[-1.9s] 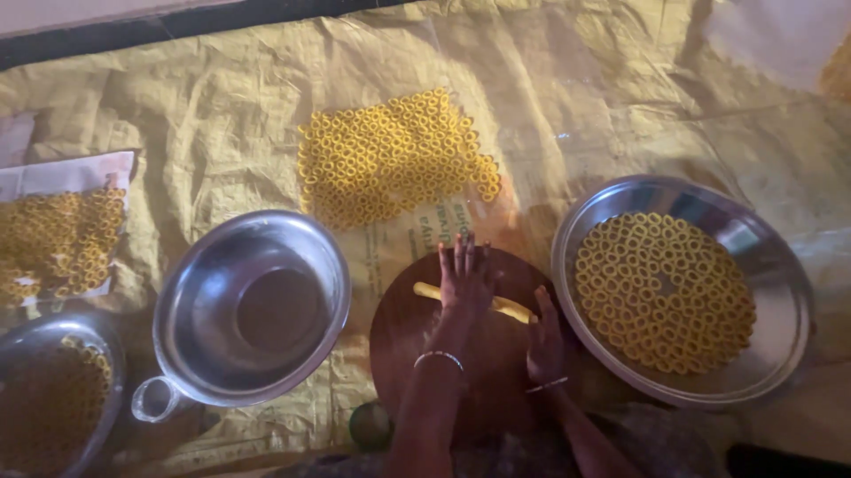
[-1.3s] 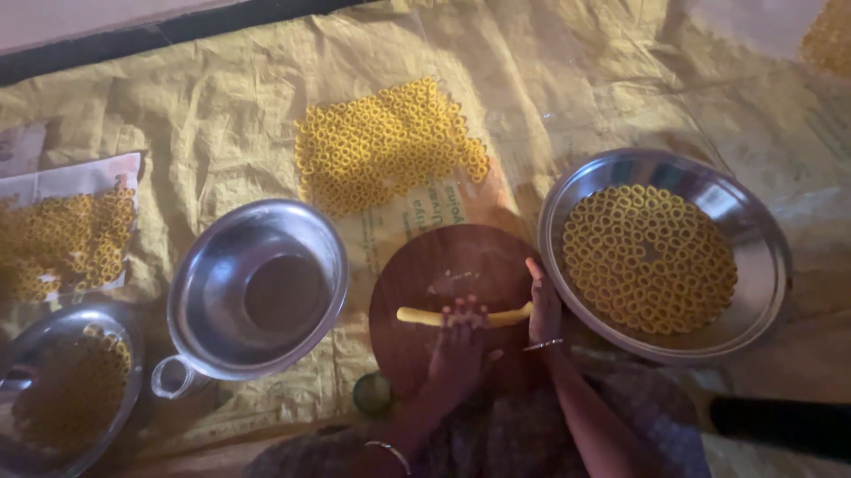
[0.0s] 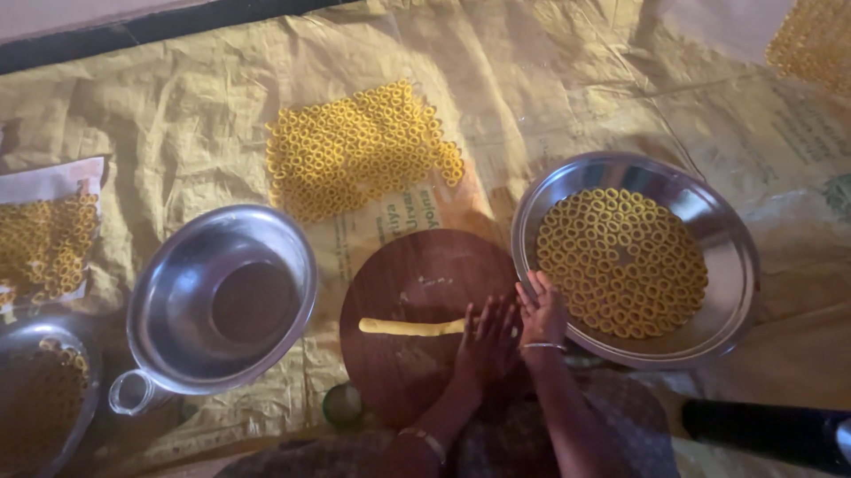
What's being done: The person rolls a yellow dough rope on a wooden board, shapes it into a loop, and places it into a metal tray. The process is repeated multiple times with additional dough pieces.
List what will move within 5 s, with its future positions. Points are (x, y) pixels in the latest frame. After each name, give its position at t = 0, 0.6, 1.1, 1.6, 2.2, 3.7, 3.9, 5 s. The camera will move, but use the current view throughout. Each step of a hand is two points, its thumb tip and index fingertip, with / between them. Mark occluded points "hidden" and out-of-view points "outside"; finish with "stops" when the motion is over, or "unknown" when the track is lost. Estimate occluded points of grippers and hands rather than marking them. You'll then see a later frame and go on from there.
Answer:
yellow dough rope: (432, 328) (433, 304) (432, 329) (430, 298) (438, 324) (423, 305) (426, 288) (445, 303)
left hand: (518, 343)/(512, 306) (520, 315)/(522, 280) (514, 374)/(513, 336) (514, 284)/(496, 248) (500, 366)/(484, 323) (478, 313)/(467, 278) (482, 273)/(467, 241) (465, 300)/(445, 268)
right hand: (550, 287)/(537, 274) (570, 279)/(551, 269) (560, 282)/(539, 272) (553, 271)/(539, 264) (548, 279)/(529, 273) (506, 281)/(494, 276) (510, 277)/(496, 271) (472, 318)/(474, 302)

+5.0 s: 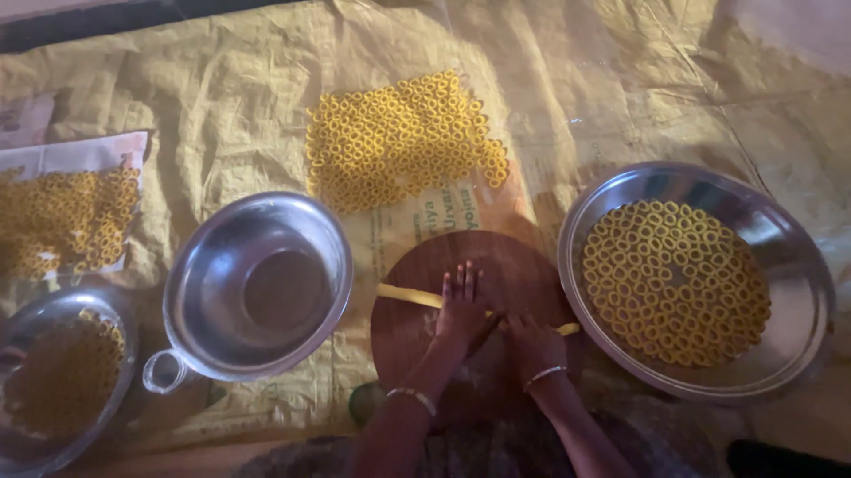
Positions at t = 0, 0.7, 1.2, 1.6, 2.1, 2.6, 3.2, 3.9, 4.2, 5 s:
yellow dough rope: (479, 309) (481, 333) (473, 321) (478, 302) (465, 339) (505, 304) (458, 335) (470, 314) (470, 303) (469, 314)
left hand: (500, 309)/(481, 273) (493, 363)/(474, 318) (467, 327)/(458, 285) (484, 292)/(458, 256) (444, 365)/(442, 330) (469, 317)/(456, 300) (434, 340)/(437, 309) (467, 319)/(437, 278) (462, 284)/(450, 251) (459, 353)/(442, 312)
right hand: (507, 329)/(510, 312) (510, 330)/(517, 312) (501, 322)/(512, 297) (503, 335)/(503, 305) (504, 331)/(504, 314) (548, 309)/(547, 296) (484, 364)/(482, 325) (486, 337)/(496, 305) (487, 333)/(489, 299) (489, 338)/(485, 304)

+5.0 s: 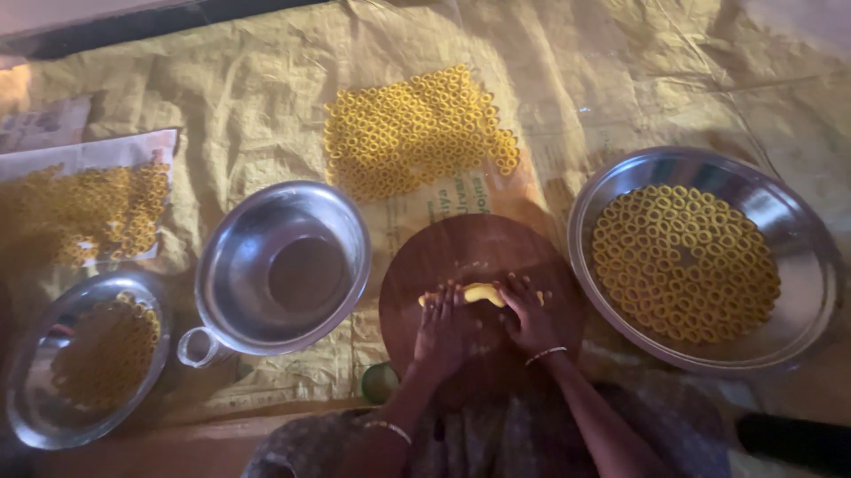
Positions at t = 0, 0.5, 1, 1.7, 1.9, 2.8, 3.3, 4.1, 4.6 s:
yellow dough rope: (483, 292) (481, 277) (465, 314) (477, 263) (470, 273) (482, 268) (470, 297) (478, 271) (473, 310)
left hand: (474, 328)/(458, 289) (467, 256)/(461, 228) (464, 352)/(449, 310) (505, 244)/(484, 211) (500, 281)/(490, 241) (528, 241)/(507, 212) (516, 320)/(524, 285) (549, 245)/(531, 216) (548, 346)/(537, 302)
right hand: (502, 316)/(498, 283) (508, 324)/(500, 286) (513, 317)/(510, 274) (523, 295)/(527, 268) (524, 295)/(529, 265) (554, 280)/(570, 257) (556, 284)/(576, 260) (579, 263)/(600, 249) (565, 269)/(585, 254)

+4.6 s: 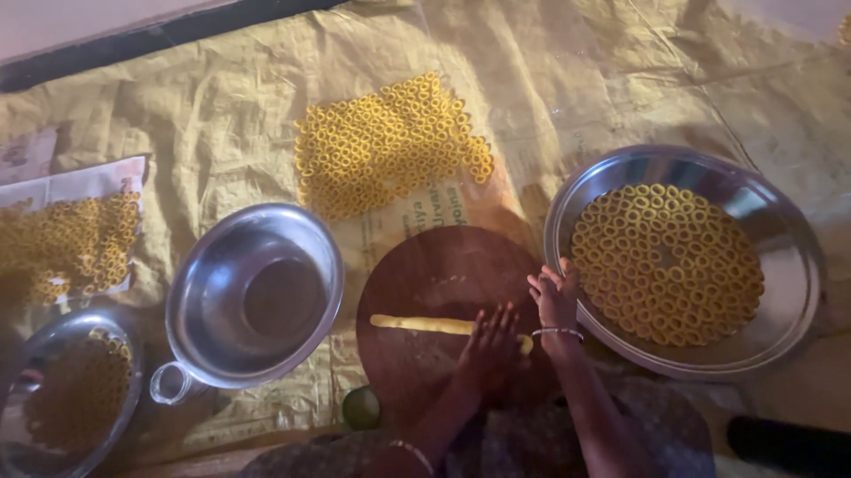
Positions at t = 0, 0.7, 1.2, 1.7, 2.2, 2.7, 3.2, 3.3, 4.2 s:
yellow dough rope: (451, 327) (449, 334) (439, 351) (405, 355) (405, 355) (427, 343) (429, 314) (429, 328) (429, 317)
left hand: (529, 358)/(515, 315) (500, 350)/(514, 328) (502, 366)/(510, 349) (461, 316)/(475, 287) (472, 315)/(464, 285) (505, 308)/(482, 276) (514, 282)/(506, 249) (524, 304)/(519, 271) (522, 282)/(508, 250)
right hand: (543, 277)/(563, 260) (548, 272)/(561, 254) (545, 273)/(557, 253) (541, 275)/(548, 258) (531, 279)/(532, 263) (536, 279)/(538, 262) (537, 273)/(542, 256) (538, 276)/(544, 260) (548, 271)/(553, 258)

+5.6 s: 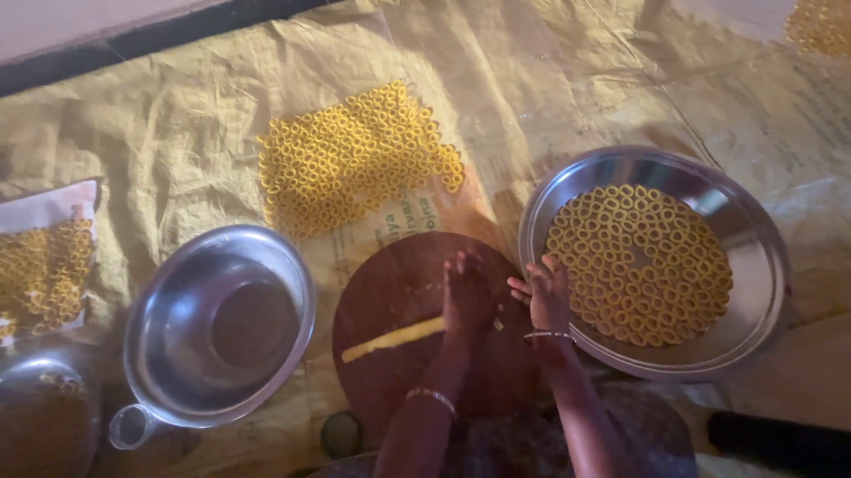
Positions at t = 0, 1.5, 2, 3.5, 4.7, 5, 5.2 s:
yellow dough rope: (415, 332) (434, 319) (434, 319) (434, 319) (430, 319) (426, 322) (419, 326)
left hand: (496, 289)/(482, 257) (383, 386)/(351, 330) (380, 393)/(354, 332) (372, 364)/(353, 332) stops
right hand: (536, 270)/(545, 258) (502, 327)/(501, 324) (505, 321)/(499, 320) (486, 308)/(483, 298) (480, 317)/(476, 300) (477, 308)/(469, 297) (466, 326)/(446, 307)

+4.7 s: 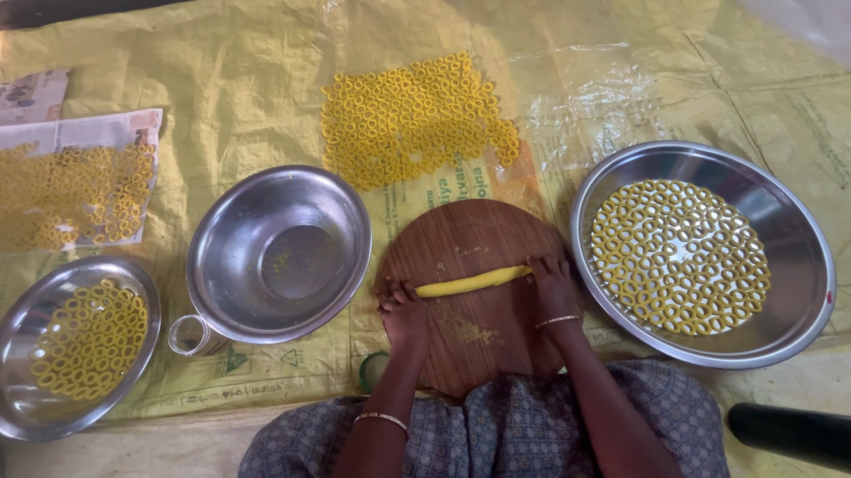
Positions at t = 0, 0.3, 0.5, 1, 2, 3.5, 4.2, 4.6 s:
yellow dough rope: (473, 281) (470, 283) (464, 285) (464, 284) (457, 269) (475, 290) (482, 241) (487, 306)
left hand: (415, 319)/(400, 279) (414, 318)/(400, 280) (415, 320)/(400, 282) (416, 316)/(401, 280) (415, 313)/(403, 281) (414, 320)/(400, 287) (402, 318)/(386, 293) (403, 318)/(387, 295)
right hand: (531, 280)/(529, 264) (529, 271)/(523, 260) (518, 286)/(502, 265) (507, 284)/(504, 268) (477, 240)/(482, 209) (525, 317)/(531, 286) (491, 219)/(502, 190) (514, 340)/(507, 307)

